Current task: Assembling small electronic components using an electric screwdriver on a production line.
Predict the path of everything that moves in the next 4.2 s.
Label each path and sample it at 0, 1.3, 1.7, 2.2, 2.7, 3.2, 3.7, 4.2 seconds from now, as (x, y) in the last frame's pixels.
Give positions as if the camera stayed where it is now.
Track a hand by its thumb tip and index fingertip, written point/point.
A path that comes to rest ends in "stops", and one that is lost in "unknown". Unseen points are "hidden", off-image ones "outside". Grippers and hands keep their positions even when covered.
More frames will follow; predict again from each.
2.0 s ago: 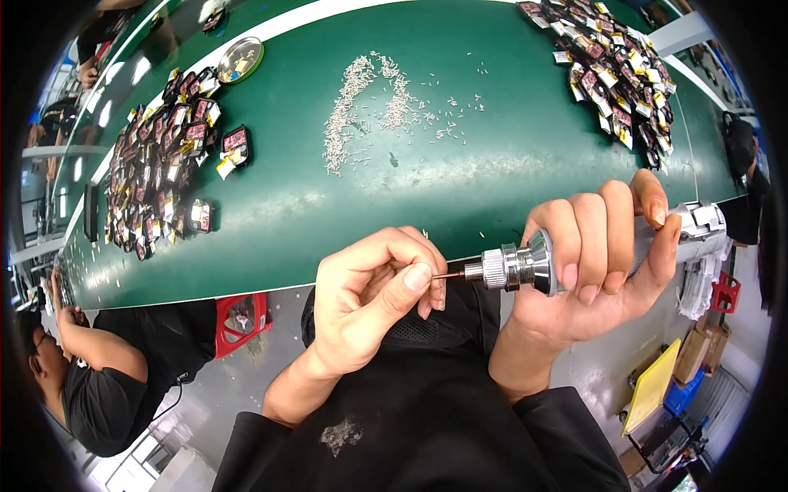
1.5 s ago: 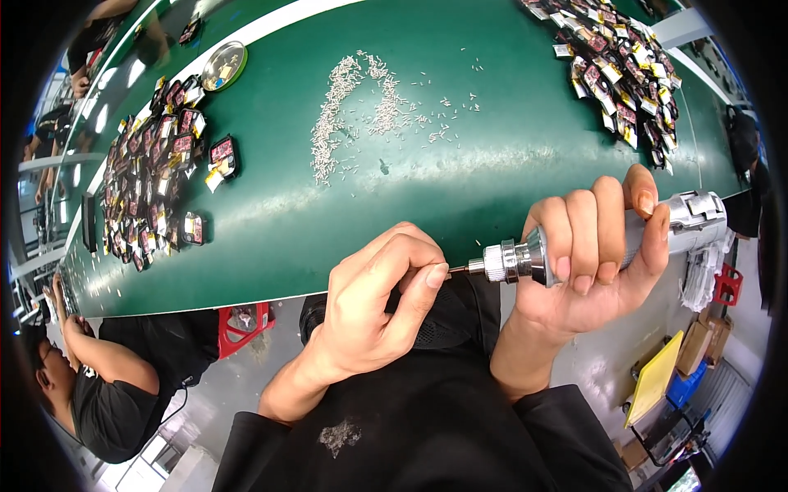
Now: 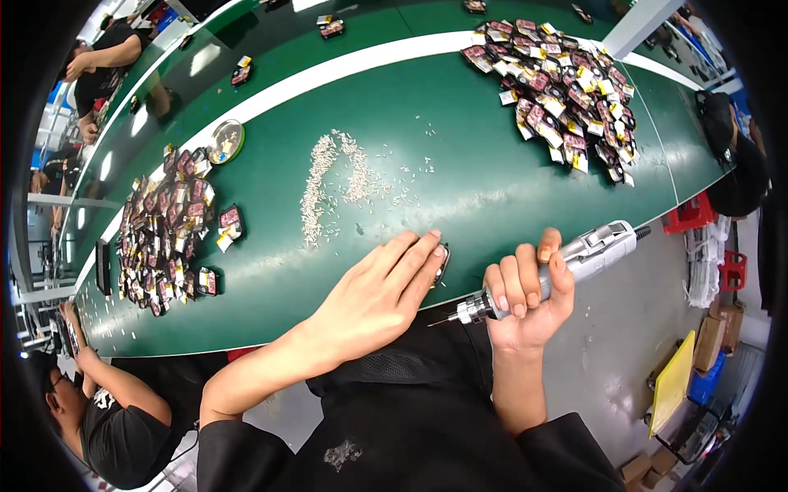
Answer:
silver electric screwdriver: (554, 273) (572, 258) (549, 240) (535, 221) (573, 235) (542, 231) (548, 230) (547, 258)
small black component with pink label: (440, 262) (446, 279) (445, 277) (441, 274) (162, 236) hidden hidden hidden
tiny silver screw: (431, 325) (456, 276) (444, 265) hidden hidden hidden hidden hidden
left hand: (401, 279)/(435, 245) (412, 299)/(434, 271) (413, 301)/(433, 272) (411, 298)/(434, 265) (191, 242)/(176, 212) (289, 189)/(286, 170) (304, 163)/(300, 160) (356, 288)/(354, 283)
right hand: (560, 251)/(548, 256) (619, 234)/(579, 233) (586, 211)/(543, 215) (499, 216)/(493, 217) (592, 223)/(567, 213) (546, 206)/(531, 212) (546, 213)/(532, 218) (573, 220)/(557, 227)

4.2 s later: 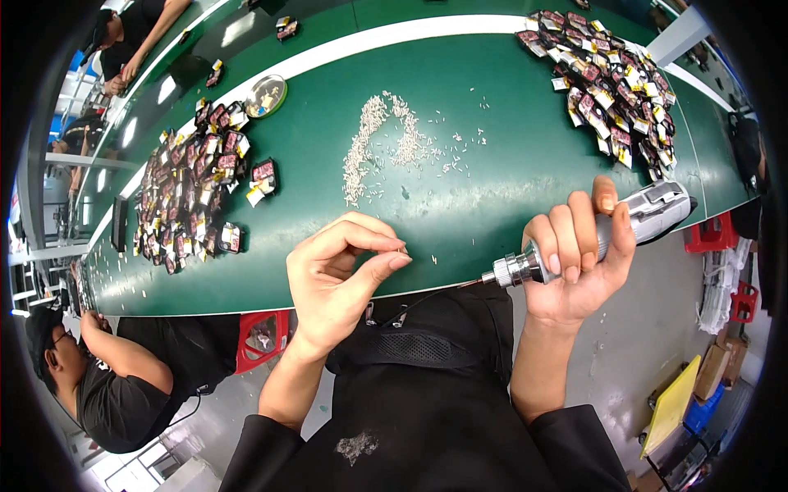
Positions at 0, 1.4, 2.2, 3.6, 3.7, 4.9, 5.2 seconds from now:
silver electric screwdriver: (597, 237) (600, 232) (591, 226) (542, 280) (576, 280) (585, 216) (596, 230)
small black component with pink label: (214, 74) (214, 74) (210, 72) (478, 248) (476, 250) (473, 252) (463, 256)
tiny silver screw: (404, 248) (465, 256) (469, 262) hidden hidden hidden hidden
left hand: (396, 252)/(396, 246) (215, 118)/(222, 103) (217, 86)/(214, 72) (444, 269)/(468, 241) (443, 274)/(466, 245) (442, 277)/(466, 244) (440, 291)/(458, 252)
right hand: (623, 202)/(609, 206) (620, 201)/(608, 206) (597, 199)/(587, 203) (515, 271)/(508, 267) (569, 273)/(560, 266) (552, 201)/(550, 210) (581, 262)/(567, 225)

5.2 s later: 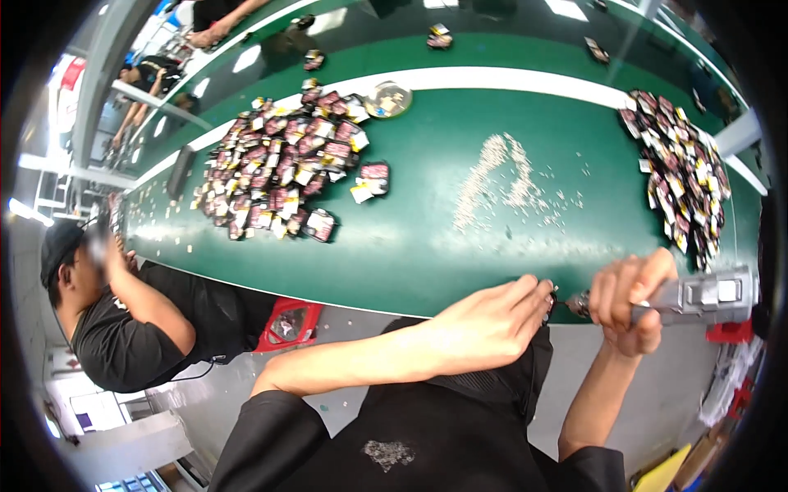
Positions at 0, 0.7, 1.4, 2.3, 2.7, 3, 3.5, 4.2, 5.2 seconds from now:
silver electric screwdriver: (665, 299) (651, 286) (655, 301) (649, 332) (651, 325) (656, 298) (647, 288) (646, 290) (615, 332)
small black component with pink label: (313, 59) (313, 59) (313, 59) (313, 59) (313, 59) (313, 59) (262, 78) (541, 212) (584, 285)
tiny silver screw: hidden hidden hidden (534, 331) (543, 325) (532, 297) (541, 298) (541, 304) (574, 306)
left hand: (513, 325)/(539, 294) (436, 197)/(445, 181) (459, 237)/(457, 239) (531, 325)/(531, 336) (538, 319)/(532, 326) (323, 121)/(330, 109) (264, 85)/(256, 84) (495, 228)/(536, 195) (542, 299)/(570, 275)
right hand: (652, 321)/(644, 291) (659, 272)/(645, 271) (666, 281)/(653, 282) (701, 315)/(687, 311) (696, 306)/(688, 300) (679, 278)/(672, 277) (657, 267)/(648, 270) (657, 272)/(649, 271) (591, 318)/(588, 313)

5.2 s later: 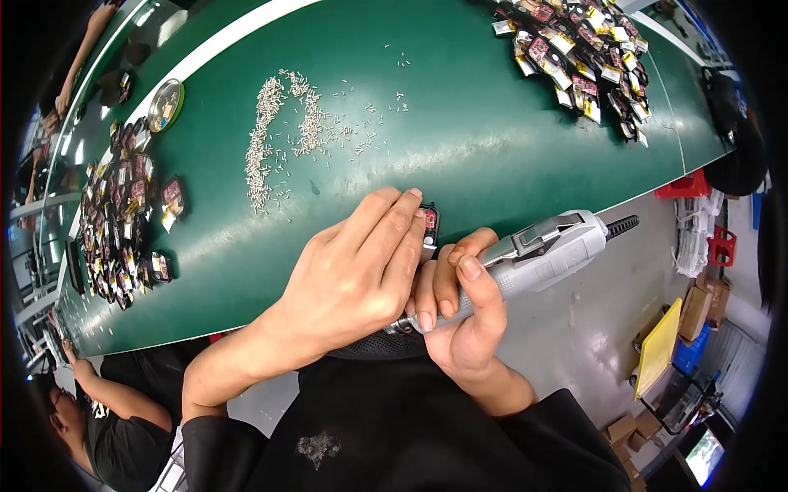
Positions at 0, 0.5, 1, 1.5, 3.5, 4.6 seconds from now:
silver electric screwdriver: (511, 268) (604, 235) (570, 194) (563, 167) (543, 290) (561, 234)
tiny silver screw: (422, 259) (445, 257) (422, 220) hidden hidden hidden
tiny silver screw: hidden hidden hidden hidden (358, 302) (401, 279)
left hand: (395, 251)/(417, 210) (385, 261)/(411, 222) (389, 266)/(415, 224) (389, 268)/(413, 220) (344, 303)/(362, 305) (386, 275)/(387, 281)
right hand: (466, 260)/(460, 254) (675, 216)/(627, 210) (629, 156)/(568, 164) (547, 173)/(514, 168) (652, 249)/(609, 271) (608, 196)/(584, 206)

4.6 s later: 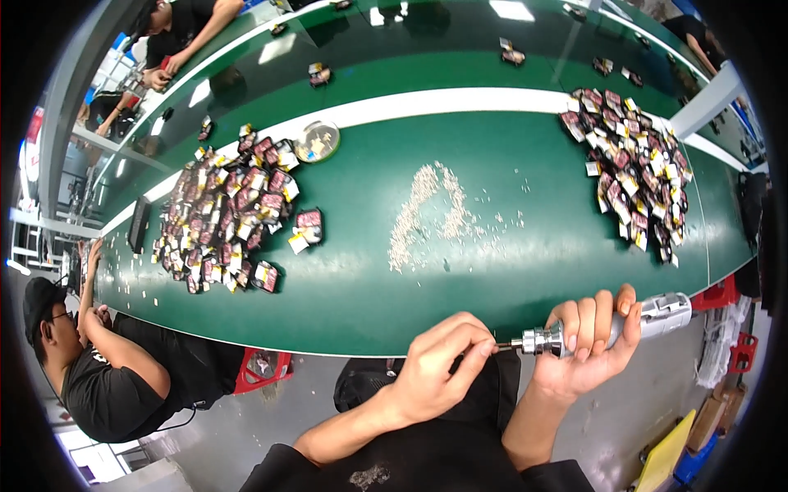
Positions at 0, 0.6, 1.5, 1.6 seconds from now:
silver electric screwdriver: (609, 327) (610, 312) (604, 297) (606, 299)
small black component with pink label: (206, 128) (206, 128) (185, 137) (193, 136)
tiny silver screw: (497, 346) (508, 327) (496, 323) (498, 323)
left hand: (488, 341)/(486, 345) (494, 324)/(498, 330) (196, 145)/(189, 130) (194, 145)/(190, 132)
right hand: (642, 304)/(626, 310) (644, 284)/(632, 290) (618, 275)/(608, 281) (617, 276)/(607, 282)

